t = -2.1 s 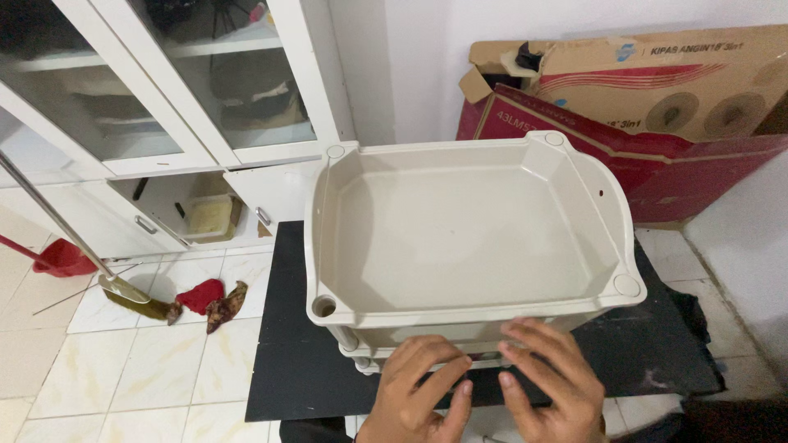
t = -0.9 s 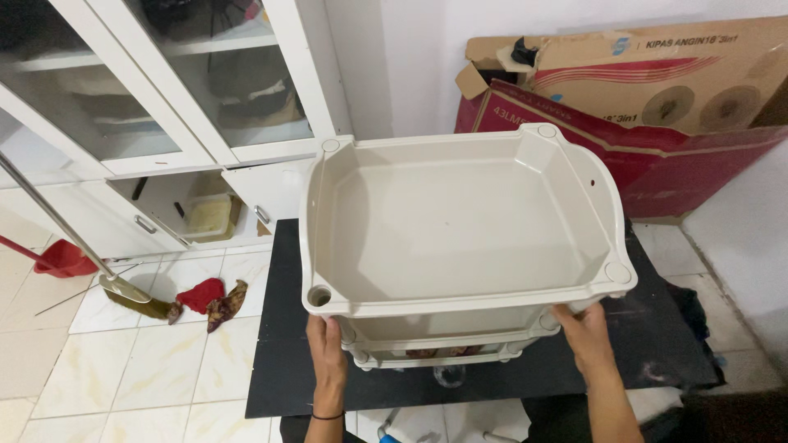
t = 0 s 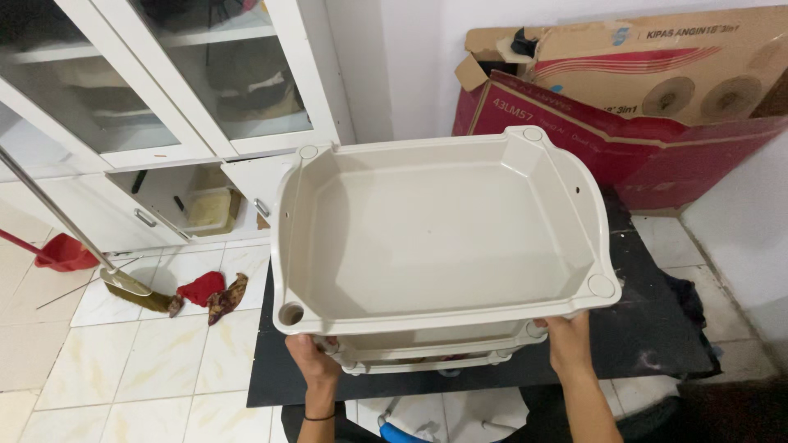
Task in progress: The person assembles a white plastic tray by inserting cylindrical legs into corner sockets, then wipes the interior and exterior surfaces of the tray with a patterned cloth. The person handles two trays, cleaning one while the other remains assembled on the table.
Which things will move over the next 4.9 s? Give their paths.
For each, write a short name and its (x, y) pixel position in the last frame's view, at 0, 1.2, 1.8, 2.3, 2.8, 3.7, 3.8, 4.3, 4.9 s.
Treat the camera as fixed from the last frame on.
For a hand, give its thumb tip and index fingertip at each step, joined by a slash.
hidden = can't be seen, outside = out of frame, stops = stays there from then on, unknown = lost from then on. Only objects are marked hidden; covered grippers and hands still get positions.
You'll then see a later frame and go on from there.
left hand: (304, 333)/(331, 328) (573, 321)/(574, 288) (591, 298)/(595, 283) (591, 306)/(595, 287) (587, 304)/(586, 280) (596, 304)/(597, 282) (592, 302)/(597, 282) (587, 299)/(571, 272) (591, 301)/(590, 274)
right hand: (542, 305)/(548, 292) (575, 246)/(599, 206) (571, 270)/(565, 221) (572, 267)/(566, 216) (567, 265)/(576, 213) (567, 262)/(569, 208) stops

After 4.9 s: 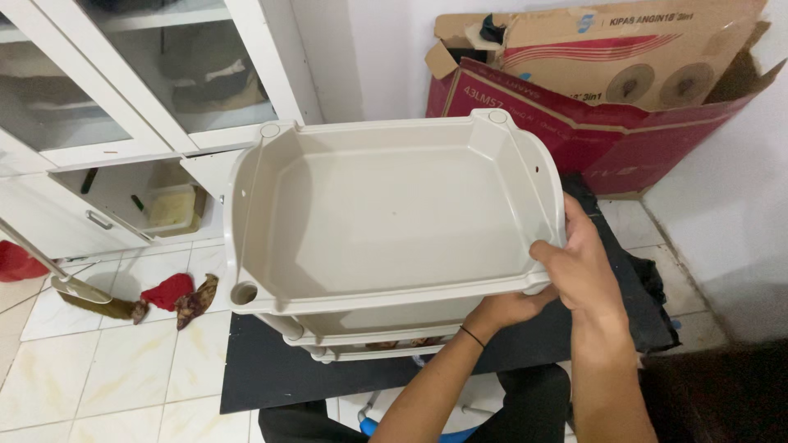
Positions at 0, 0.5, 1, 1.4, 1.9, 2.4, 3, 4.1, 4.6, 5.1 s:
white plastic tiered tray rack: (396, 223) (399, 221) (397, 221) (398, 221) (396, 222) (396, 220) (397, 222) (404, 232) (427, 218) (423, 230)
left hand: (561, 285)/(560, 258) (565, 276)/(575, 267) (562, 275)/(556, 252) (564, 296)/(563, 266) (561, 304)/(558, 274) (557, 311)/(551, 282) (559, 307)/(555, 282) (293, 345)/(297, 345) (344, 312)/(338, 315) (347, 321)/(333, 307)
right hand: (533, 245)/(538, 189) (536, 243)/(538, 188) (535, 244)/(543, 177) (535, 240)/(545, 175) (533, 238)/(538, 172) (533, 235)/(539, 169) (535, 243)/(542, 177) (509, 312)/(504, 311) (362, 361)/(350, 360) (327, 282)/(326, 269)

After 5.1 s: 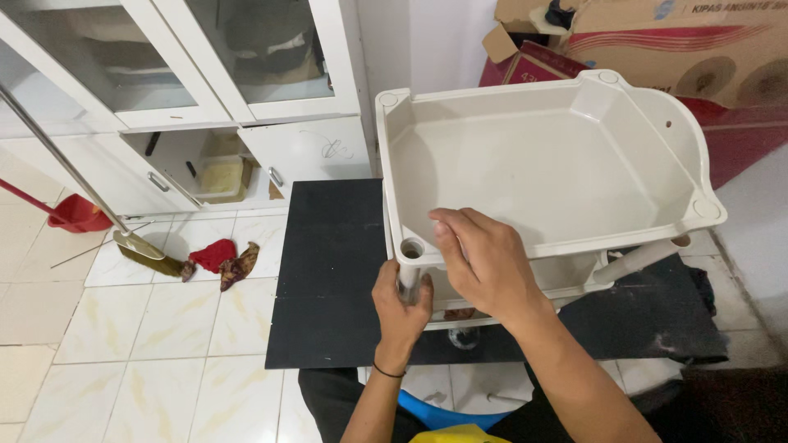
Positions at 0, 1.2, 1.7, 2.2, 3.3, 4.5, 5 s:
left hand: (427, 278)/(414, 264) (447, 253)/(439, 266) (441, 254)/(435, 260) (437, 253)/(433, 258) (431, 257)/(420, 251) (441, 246)/(435, 251) (440, 272)/(429, 271)
right hand: (441, 225)/(434, 216) (441, 228)/(447, 258) (436, 227)/(445, 256) (433, 221)/(447, 258) (430, 218)/(445, 256) (420, 224)/(441, 252) (424, 220)/(437, 247)

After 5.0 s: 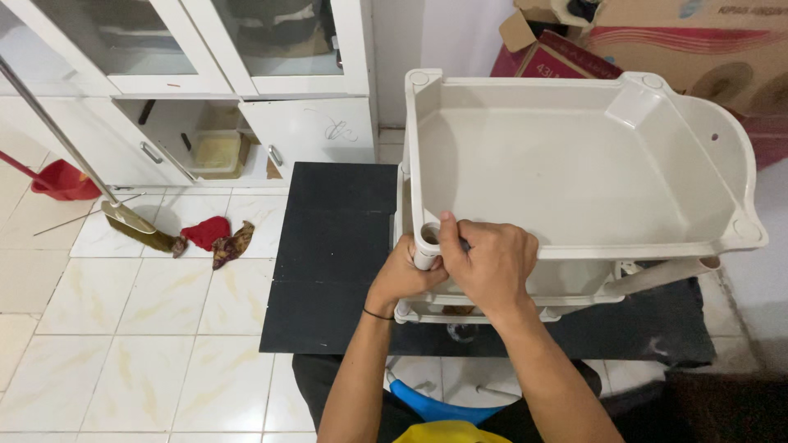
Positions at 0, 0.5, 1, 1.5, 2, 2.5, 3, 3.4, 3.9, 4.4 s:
left hand: (449, 268)/(439, 266) (451, 256)/(443, 254) (455, 251)/(449, 259) (452, 268)/(435, 267) (451, 277)/(435, 265) (456, 249)/(454, 248) (456, 267)/(442, 278) (453, 263)/(434, 278) (450, 268)/(441, 271) (391, 254)/(410, 234)
right hand: (444, 215)/(454, 243) (450, 213)/(458, 245) (455, 214)/(465, 247) (457, 207)/(465, 239) (460, 207)/(466, 237) (464, 212)/(470, 249) (473, 206)/(479, 244) (478, 206)/(485, 245) (472, 225)/(482, 264) (492, 319)/(484, 303)

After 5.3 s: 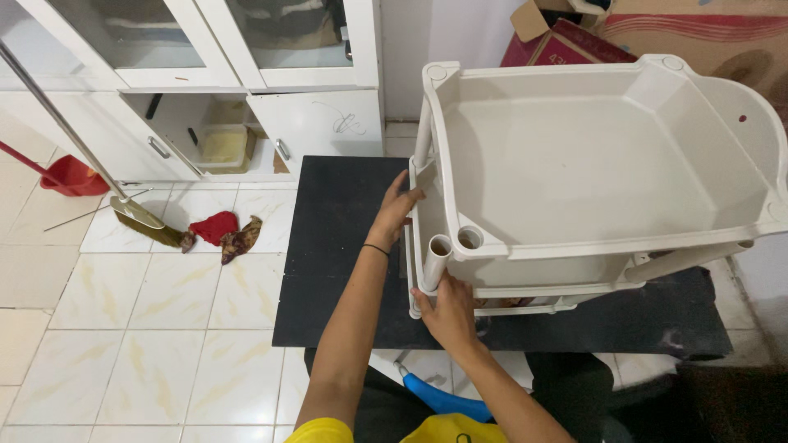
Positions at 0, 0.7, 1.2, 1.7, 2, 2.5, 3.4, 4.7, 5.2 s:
white plastic tiered tray rack: (587, 175) (551, 200) (514, 206) (506, 197) (553, 186) (530, 176) (511, 162) (490, 162) (501, 163)
left hand: (421, 195)/(405, 171) (405, 260)/(376, 207) (398, 295)/(356, 249) (410, 293)/(372, 258) (416, 265)/(412, 259) (409, 287)/(407, 283) (429, 298)/(421, 289) (449, 271)/(447, 272) (453, 271)/(444, 262)
right hand: (412, 292)/(428, 273) (446, 367)/(450, 341) (479, 387)/(470, 358) (515, 382)/(494, 348) (549, 369)/(538, 339) (562, 346)/(551, 326) (571, 318)/(560, 287) (454, 236)/(475, 273) (456, 234)/(474, 266)

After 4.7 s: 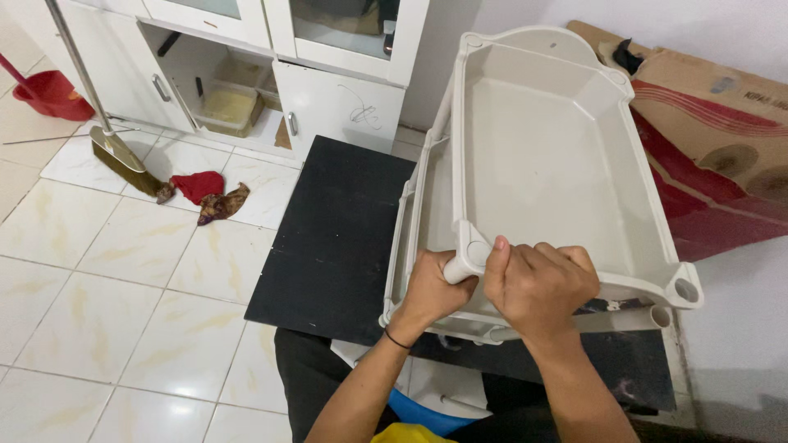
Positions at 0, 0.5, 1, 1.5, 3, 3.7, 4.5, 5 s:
white plastic tiered tray rack: (545, 178) (558, 181) (570, 179) (573, 178) (583, 180) (581, 179) (575, 182) (583, 184)
left hand: (474, 274)/(472, 274) (479, 273)/(473, 263) (489, 269)/(481, 271) (483, 268)/(470, 267) (487, 269)/(482, 272) (488, 266)/(471, 267) (487, 276)/(477, 277) (489, 273)/(485, 272)
right hand: (504, 236)/(512, 276) (508, 235)/(514, 268) (514, 237)/(519, 279) (511, 237)/(521, 277) (520, 230)/(525, 274) stops

